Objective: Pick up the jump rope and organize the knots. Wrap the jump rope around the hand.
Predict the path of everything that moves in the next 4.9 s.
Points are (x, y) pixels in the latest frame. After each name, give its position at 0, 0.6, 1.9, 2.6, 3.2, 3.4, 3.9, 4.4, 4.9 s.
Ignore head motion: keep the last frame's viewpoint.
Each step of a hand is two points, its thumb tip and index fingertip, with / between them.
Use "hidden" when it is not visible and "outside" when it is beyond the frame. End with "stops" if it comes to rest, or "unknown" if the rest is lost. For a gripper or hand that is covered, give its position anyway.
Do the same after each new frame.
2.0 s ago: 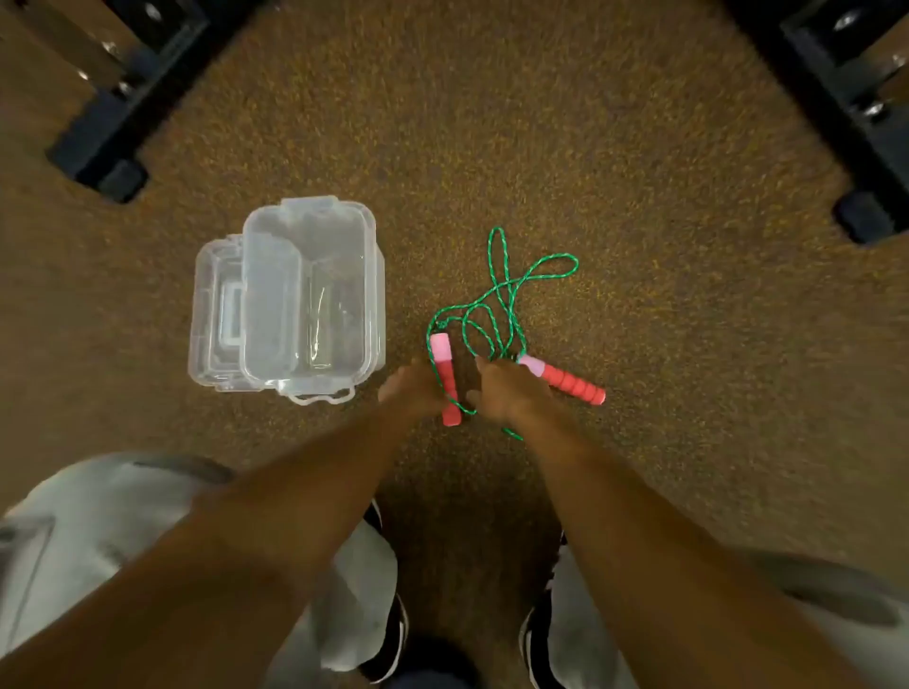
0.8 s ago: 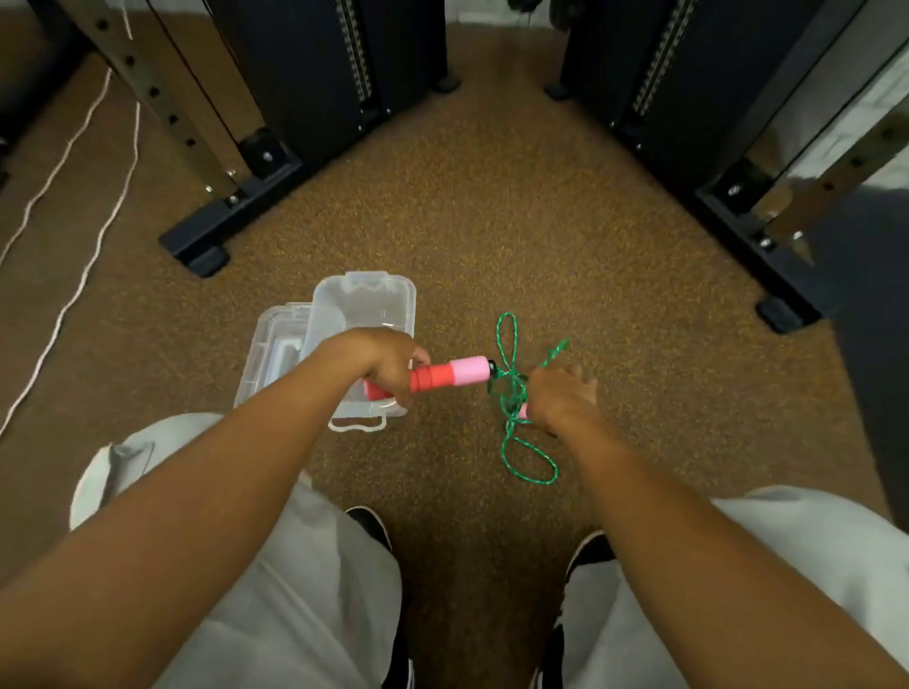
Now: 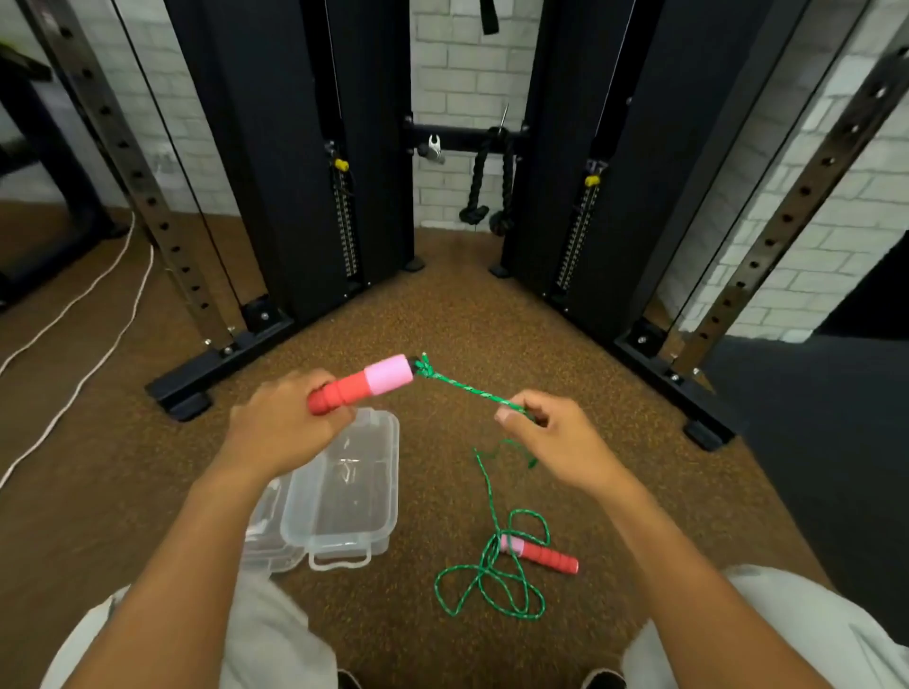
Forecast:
green jump rope with red and pink handles: (483, 426) (477, 468) (463, 483) (442, 482) (431, 470) (422, 471) (432, 488) (436, 461) (459, 453)
left hand: (356, 413)/(342, 407) (475, 472)/(474, 451) (476, 433)/(486, 382) (443, 403)/(434, 342) (430, 383)/(421, 338) (410, 359)/(412, 343) (445, 374)/(473, 384) (359, 338)/(412, 334) (446, 390)/(455, 359)
right hand: (500, 413)/(506, 430) (487, 389)/(474, 399) (469, 408)/(463, 406) (476, 451)/(453, 462) (456, 447)/(445, 461) (424, 468)/(428, 483) (460, 435)/(454, 433) (453, 435)/(448, 455) (464, 451)/(449, 456)

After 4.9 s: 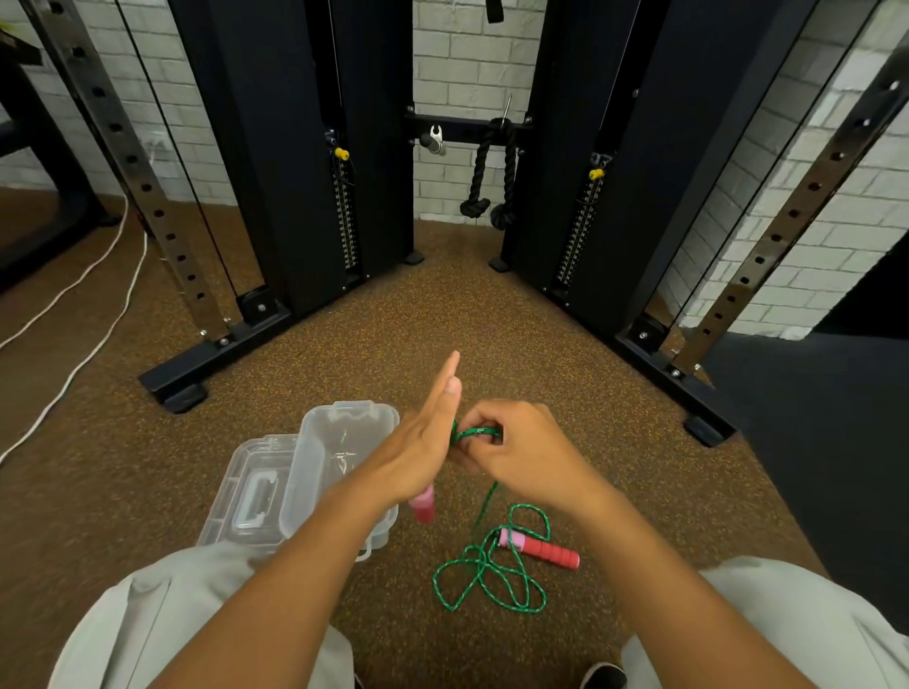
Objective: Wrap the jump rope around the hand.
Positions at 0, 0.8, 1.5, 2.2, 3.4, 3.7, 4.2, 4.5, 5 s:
green jump rope with red and pink handles: (466, 443) (443, 448) (451, 467) (448, 450) (450, 455) (460, 453) (451, 428) (432, 431) (455, 457)
left hand: (455, 379)/(463, 348) (362, 329)/(420, 322) (444, 362)/(475, 362) (402, 336)/(463, 349) (426, 356)/(471, 351) (421, 348)/(484, 351) (374, 330)/(431, 324) (373, 333)/(408, 320) (438, 362)/(479, 362)
right hand: (471, 442)/(456, 446) (457, 436)/(448, 454) (478, 426)/(478, 434) (477, 420)/(462, 421) (462, 412)/(459, 425) (481, 399)/(478, 408) (468, 434)/(464, 460) (446, 448)/(450, 471) (470, 427)/(475, 439)

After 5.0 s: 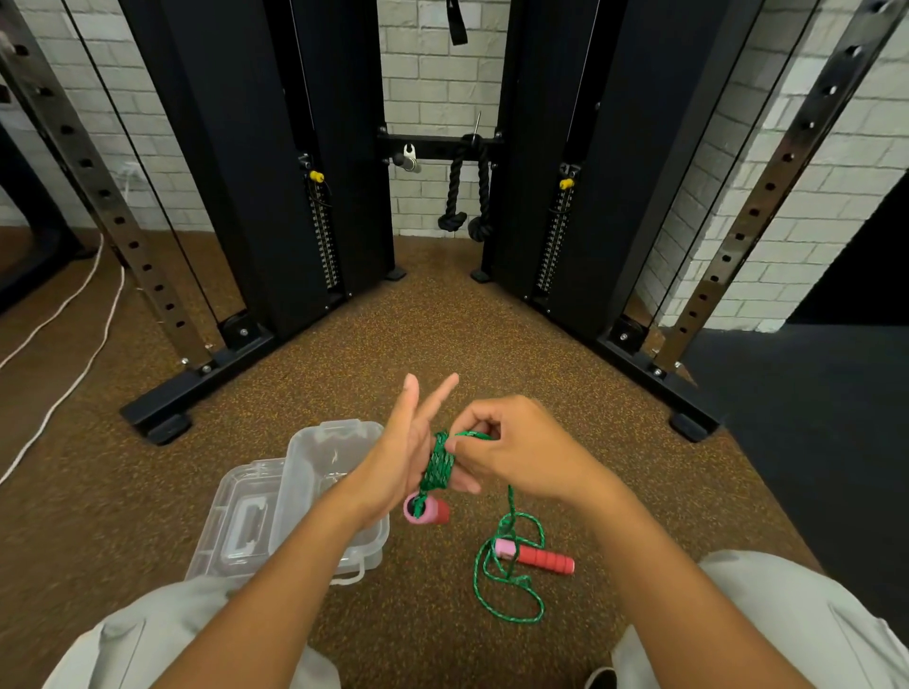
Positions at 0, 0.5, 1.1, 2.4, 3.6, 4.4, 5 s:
green jump rope with red and pink handles: (436, 472) (440, 471) (430, 440) (439, 449) (385, 418) (424, 435) (394, 425)
left hand: (414, 379)/(456, 376) (402, 373)/(467, 380) (343, 354)/(396, 347) (357, 352)/(447, 354) (358, 351)/(390, 324) (341, 344)/(429, 339) (373, 355)/(385, 325)
right hand: (449, 440)/(455, 452) (460, 423)/(462, 431) (444, 460)/(442, 471) (466, 424)/(450, 439) (430, 440)/(445, 461) (458, 420)/(455, 450) (413, 472)/(436, 498)

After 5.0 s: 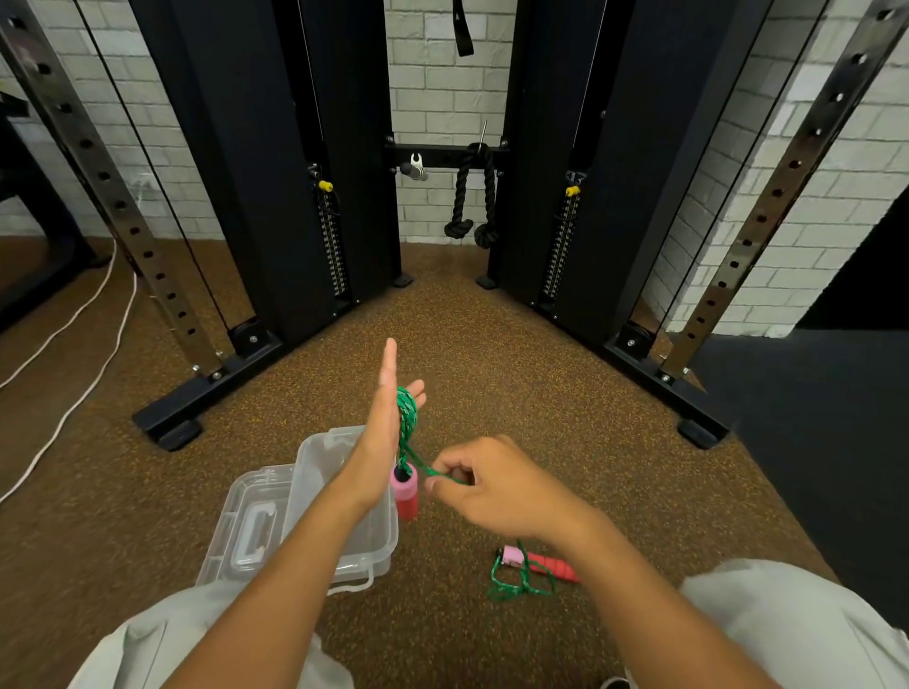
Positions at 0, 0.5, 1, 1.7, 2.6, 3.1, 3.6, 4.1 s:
green jump rope with red and pink handles: (406, 432) (457, 473) (440, 443) (434, 450) (459, 465) (380, 401) (374, 398) (352, 392)
left hand: (387, 363)/(397, 333) (432, 387)/(459, 370) (353, 360)/(432, 353) (413, 377)/(430, 357) (406, 373)/(454, 365) (287, 345)/(334, 318) (283, 340)/(327, 310) (259, 337)/(302, 306)
right hand: (426, 479)/(449, 505) (472, 412)/(468, 431) (471, 445)/(474, 474) (449, 477)/(464, 493) (493, 468)/(474, 477) (453, 461)/(460, 458) (481, 445)/(483, 446) (470, 463)/(468, 475)

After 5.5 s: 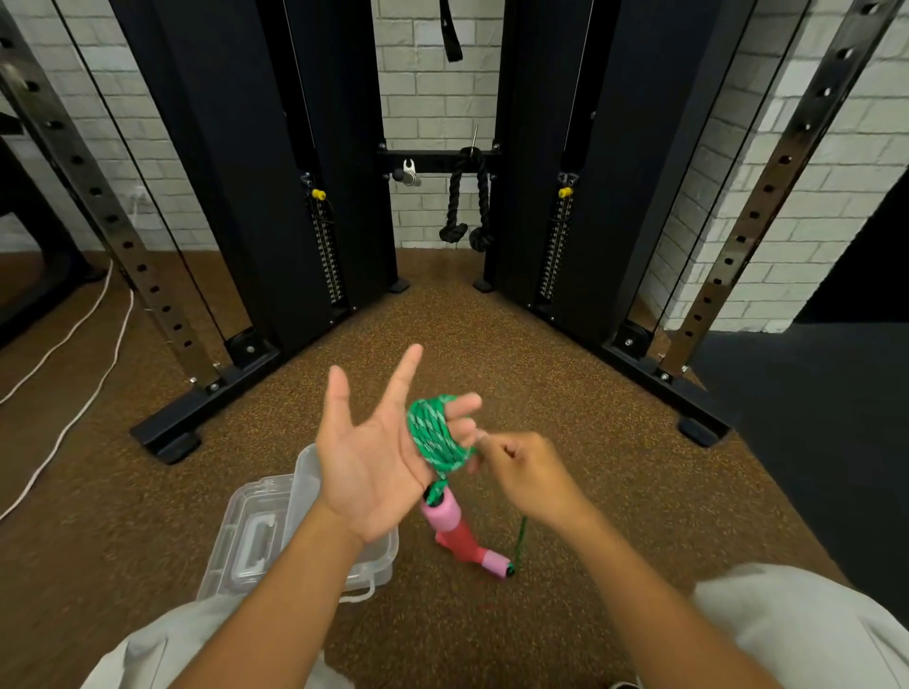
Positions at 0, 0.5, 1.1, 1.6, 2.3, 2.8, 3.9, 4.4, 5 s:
green jump rope with red and pink handles: (438, 446) (414, 435) (459, 486) (434, 445) (418, 444) (443, 458) (443, 473) (409, 429) (436, 488)
left hand: (345, 366)/(425, 350) (371, 372)/(385, 340) (430, 399)/(473, 390) (359, 368)/(424, 354) (394, 365)/(397, 347) (430, 400)/(448, 373) (372, 372)/(471, 378) (322, 359)/(379, 342) (427, 405)/(431, 386)
right hand: (474, 433)/(471, 477) (443, 473)/(456, 489) (472, 435)/(465, 434) (467, 458)/(459, 478) (444, 479)/(456, 500) (457, 457)/(467, 480) (470, 430)/(464, 438) (442, 476)/(433, 482) (455, 479)/(442, 471)

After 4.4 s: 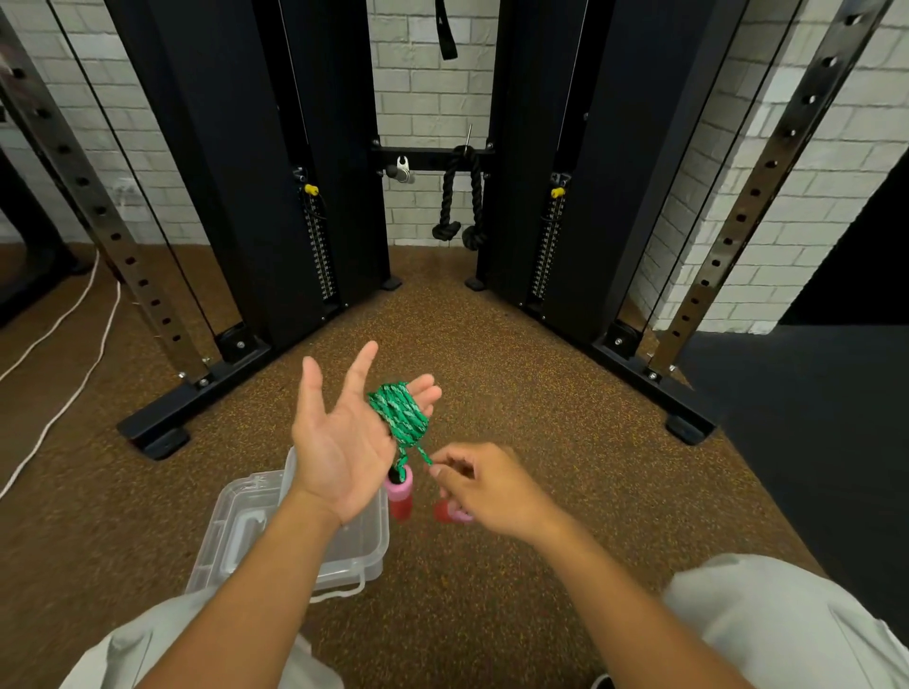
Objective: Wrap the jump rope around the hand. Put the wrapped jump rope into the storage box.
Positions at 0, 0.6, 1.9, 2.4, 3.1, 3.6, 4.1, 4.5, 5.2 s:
green jump rope with red and pink handles: (402, 423) (427, 482) (432, 502) (435, 514) (443, 467) (429, 467) (412, 479) (366, 483) (323, 465)
left hand: (315, 353)/(372, 337) (420, 400)/(423, 381) (450, 410)/(478, 453) (462, 453)/(456, 415) (441, 461)/(442, 420) (416, 456)/(425, 413) (401, 458)/(414, 419) (355, 448)/(363, 414) (314, 433)/(322, 414)
right hand: (433, 470)/(425, 476) (447, 473)/(434, 466) (434, 514)/(429, 471) (431, 504)/(439, 467) (444, 475)/(449, 440) (424, 530)/(406, 483) (400, 549)/(387, 502) (343, 537)/(346, 505) (310, 497)/(315, 489)

